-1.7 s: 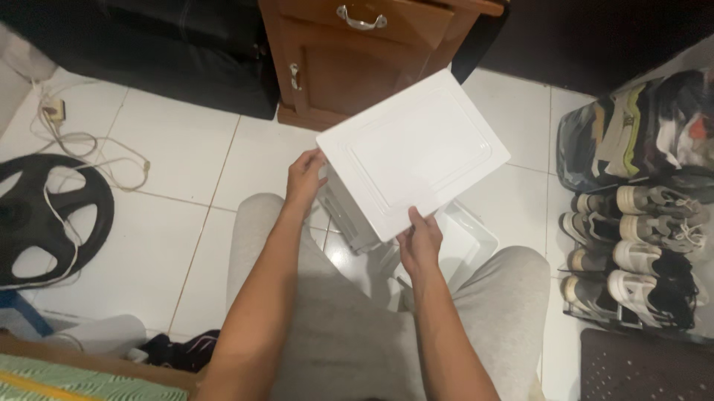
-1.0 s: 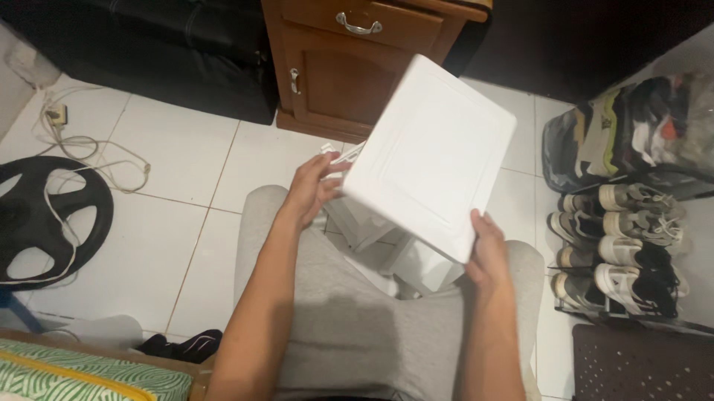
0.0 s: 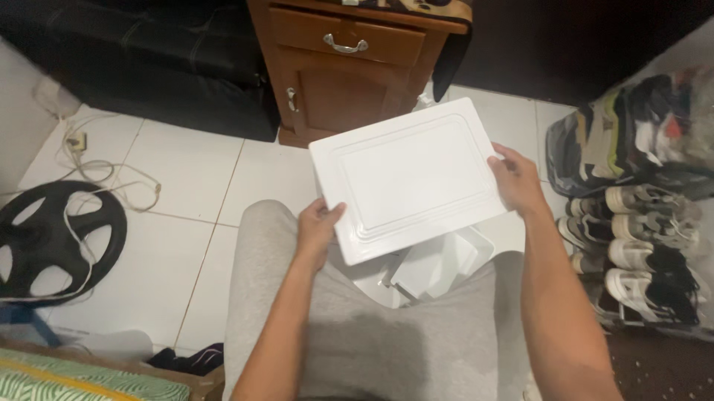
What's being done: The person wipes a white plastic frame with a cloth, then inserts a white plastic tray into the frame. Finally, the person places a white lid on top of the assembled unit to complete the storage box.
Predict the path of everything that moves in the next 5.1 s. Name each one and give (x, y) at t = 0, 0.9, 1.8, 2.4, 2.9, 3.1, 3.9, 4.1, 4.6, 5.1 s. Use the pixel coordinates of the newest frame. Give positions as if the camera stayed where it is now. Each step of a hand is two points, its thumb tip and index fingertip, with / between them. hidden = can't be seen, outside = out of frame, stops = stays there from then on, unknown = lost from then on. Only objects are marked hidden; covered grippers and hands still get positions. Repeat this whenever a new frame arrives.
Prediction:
white plastic lid: (409, 178) (406, 162) (407, 157) (411, 154) (410, 155) (407, 155) (400, 163) (380, 158) (380, 160) (377, 134)
white plastic drawer frame: (348, 219) (340, 193) (338, 167) (331, 179) (340, 195) (347, 195) (438, 210) (431, 205) (457, 196) (503, 163)
left hand: (343, 206)/(339, 199) (337, 179)/(316, 181) (332, 156)/(332, 154) (332, 156)/(336, 163) (332, 164)/(326, 161) (331, 165)/(319, 162) (366, 217)/(345, 209) (321, 190)/(300, 177) (473, 191)/(468, 167) (417, 186)/(426, 149)
right hand: (492, 162)/(493, 146) (454, 133)/(466, 115) (459, 151)/(499, 140) (449, 170)/(452, 171) (449, 165)/(452, 170) (433, 182)/(437, 187) (388, 225)/(377, 241) (450, 215)/(440, 212) (445, 208)/(453, 191) (406, 208)/(407, 194)

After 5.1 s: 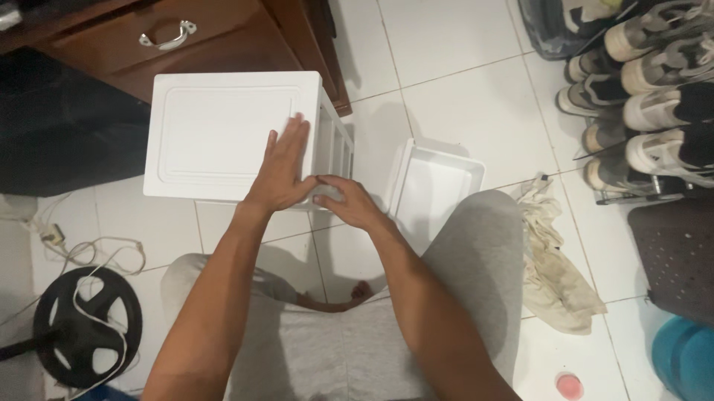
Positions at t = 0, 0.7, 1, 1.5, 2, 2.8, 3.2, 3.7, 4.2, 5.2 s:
white plastic lid: (232, 136) (222, 148) (222, 152) (218, 157) (180, 224) (179, 200) (145, 212) (151, 169) (199, 99) (78, 194)
white plastic drawer frame: (331, 150) (327, 164) (328, 164) (329, 165) (321, 218) (323, 223) (306, 217) (291, 204) (314, 172) (272, 189)
white plastic tray: (435, 197) (435, 197) (435, 197) (435, 197) (435, 197) (435, 197) (435, 197) (435, 197) (439, 209) (476, 186)
left hand: (309, 175)/(301, 123) (307, 161)/(293, 129) (315, 175)/(291, 130) (311, 176)/(290, 133) (303, 226)/(292, 186) (332, 162)/(329, 142) (244, 201)/(232, 179) (293, 182)/(291, 162) (308, 167)/(304, 145) (287, 200)/(274, 182)
right hand: (316, 199)/(319, 177) (313, 202)/(308, 193) (314, 205)/(306, 199) (315, 199)/(306, 192) (346, 179)/(343, 163) (343, 179)/(336, 173) (282, 231)/(291, 234) (425, 168)/(421, 166) (386, 239)/(402, 231) (430, 253)/(443, 234)

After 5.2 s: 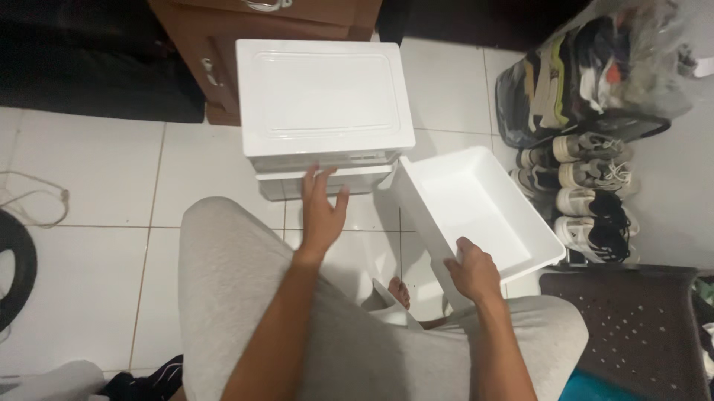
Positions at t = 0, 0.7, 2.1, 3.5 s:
white plastic tray: (477, 217) (363, 200) (340, 176) (345, 190)
left hand: (346, 189)/(334, 171) (284, 222)/(278, 213) (280, 194)/(248, 171) (282, 194)/(252, 156)
right hand: (448, 259)/(458, 246) (406, 257)/(404, 241) (384, 194)/(394, 163) (401, 203)/(431, 182)

